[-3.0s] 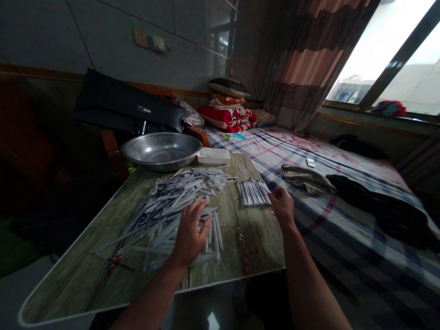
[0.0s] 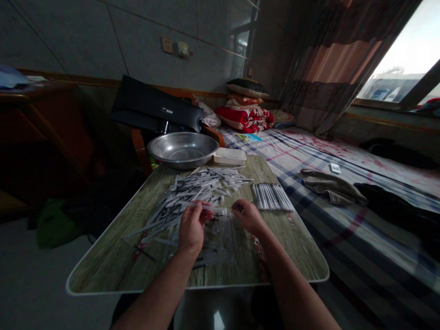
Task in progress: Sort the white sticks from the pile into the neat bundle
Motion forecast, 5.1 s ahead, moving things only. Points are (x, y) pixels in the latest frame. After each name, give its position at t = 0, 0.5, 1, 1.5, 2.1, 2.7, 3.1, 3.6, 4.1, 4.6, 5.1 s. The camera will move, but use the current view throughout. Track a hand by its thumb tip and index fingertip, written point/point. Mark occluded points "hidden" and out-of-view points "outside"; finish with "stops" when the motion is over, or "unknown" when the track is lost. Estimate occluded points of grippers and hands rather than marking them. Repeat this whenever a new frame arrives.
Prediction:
thin dark pen refill: hidden hidden (234, 202) (233, 204) (233, 203) (230, 203) (225, 212) hidden hidden hidden hidden
right hand: (234, 212)/(232, 211) (235, 215)/(232, 214) (251, 202)/(254, 201) (249, 204)/(252, 202) (250, 203)/(253, 201) (243, 201)/(246, 202) (229, 212)/(229, 212) (231, 209)/(229, 214) (223, 200)/(218, 198) (227, 196)/(225, 195) (227, 200)/(223, 200)

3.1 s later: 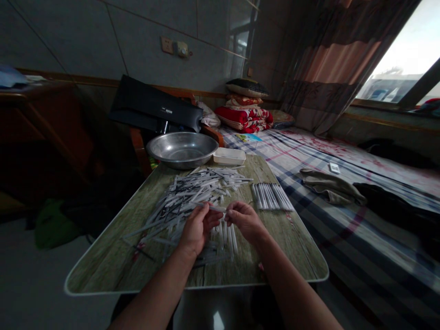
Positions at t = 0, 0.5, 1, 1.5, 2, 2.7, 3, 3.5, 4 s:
right hand: (229, 211)/(229, 212) (230, 209)/(229, 214) (223, 200)/(218, 198) (226, 196)/(224, 195) (227, 200)/(223, 200) (224, 204)/(225, 202) (224, 204)/(225, 203) (228, 203)/(232, 215) (226, 209)/(226, 212)

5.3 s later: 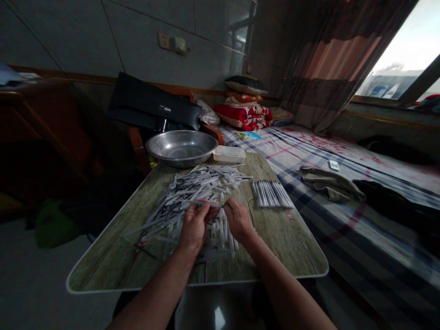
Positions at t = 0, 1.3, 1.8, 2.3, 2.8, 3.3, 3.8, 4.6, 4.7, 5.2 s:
white pen-like stick: (208, 204) (210, 204) (209, 204) (209, 205) (210, 206) (209, 204) (208, 205) (198, 202) (203, 202) (210, 204)
left hand: (211, 202)/(206, 203) (212, 203)/(208, 204) (211, 202)/(208, 204) (210, 202)/(207, 204) (212, 204)/(208, 205) (211, 203)/(209, 204) (209, 203)/(207, 205) (206, 202)/(205, 202) (210, 203)/(209, 202) (212, 202)/(217, 205)
right hand: (225, 206)/(225, 213) (224, 207)/(228, 221) (225, 210)/(226, 213) (223, 212)/(223, 219) (223, 212)/(227, 223) (228, 203)/(224, 217) (222, 213)/(223, 221) (231, 203)/(228, 206) (234, 199)/(230, 196) (234, 195)/(230, 191)

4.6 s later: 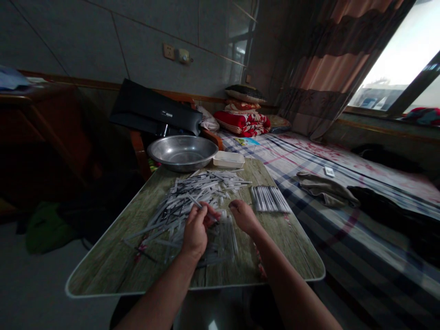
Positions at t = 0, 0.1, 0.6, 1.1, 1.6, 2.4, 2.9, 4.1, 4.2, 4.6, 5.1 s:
white pen-like stick: (200, 205) (204, 206) (212, 208) (227, 209) (231, 210) (229, 212) (230, 213) (224, 210) (218, 210) (227, 203) (265, 186)
left hand: (208, 205)/(207, 206) (211, 206)/(210, 205) (213, 206)/(218, 209) (227, 215)/(230, 217) (231, 217)/(233, 221) (232, 219)/(233, 220) (232, 217)/(232, 220) (227, 212)/(227, 213) (220, 208)/(219, 208) (224, 211)/(220, 207) (231, 216)/(229, 209)
right hand: (230, 207)/(228, 210) (234, 203)/(230, 200) (234, 200)/(229, 195) (238, 194)/(235, 191) (235, 196)/(233, 204) (234, 196)/(231, 206) (233, 197)/(231, 206) (241, 198)/(234, 200) (230, 211)/(234, 211) (240, 218)/(239, 219) (267, 202)/(267, 204)

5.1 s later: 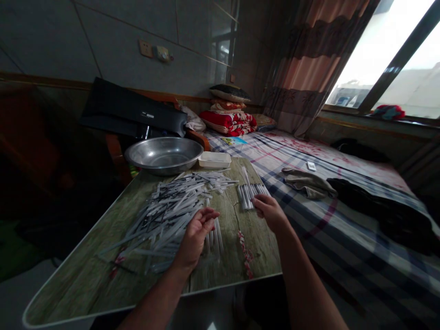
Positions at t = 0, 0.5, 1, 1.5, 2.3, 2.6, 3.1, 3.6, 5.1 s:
white pen-like stick: (248, 184) (235, 210) (227, 216) (262, 197) (265, 196) (268, 194) hidden hidden hidden
left hand: (214, 218)/(213, 211) (218, 222)/(216, 217) (206, 215)/(204, 212) (207, 216)/(205, 210) (208, 220)/(208, 217) (207, 219)/(207, 217) (195, 215)/(196, 212) (190, 215)/(189, 209) (178, 213)/(182, 214)
right hand: (250, 200)/(251, 202) (221, 220)/(222, 217) (247, 220)/(249, 218) (264, 205)/(264, 207) (266, 204)/(267, 207) (270, 201)/(269, 207) (239, 202)/(237, 207) (223, 220)/(222, 221) (215, 224)/(214, 222)

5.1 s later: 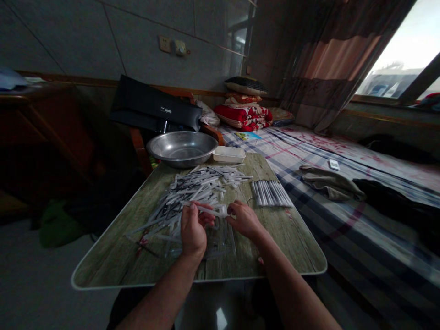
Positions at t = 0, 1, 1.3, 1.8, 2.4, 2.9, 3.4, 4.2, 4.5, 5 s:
white pen-like stick: (206, 209) (191, 206) (191, 206) (200, 205) (209, 206) (212, 207) (204, 203) (198, 205) stops
left hand: (195, 204)/(199, 205) (201, 204)/(192, 203) (200, 203)/(191, 203) (207, 203)/(202, 204) (214, 206)/(213, 204) (210, 201)/(210, 202) (199, 200)/(202, 202) (191, 201)/(198, 201) (189, 201)/(198, 201) (194, 202)/(200, 201)
right hand: (229, 218)/(229, 215) (251, 203)/(254, 200) (251, 203)/(255, 200) (250, 203)/(253, 200) (240, 209)/(237, 208) (233, 200)/(234, 205) (232, 212)/(230, 211) (224, 194)/(220, 195) (215, 192)/(214, 192) (213, 193)/(212, 192)

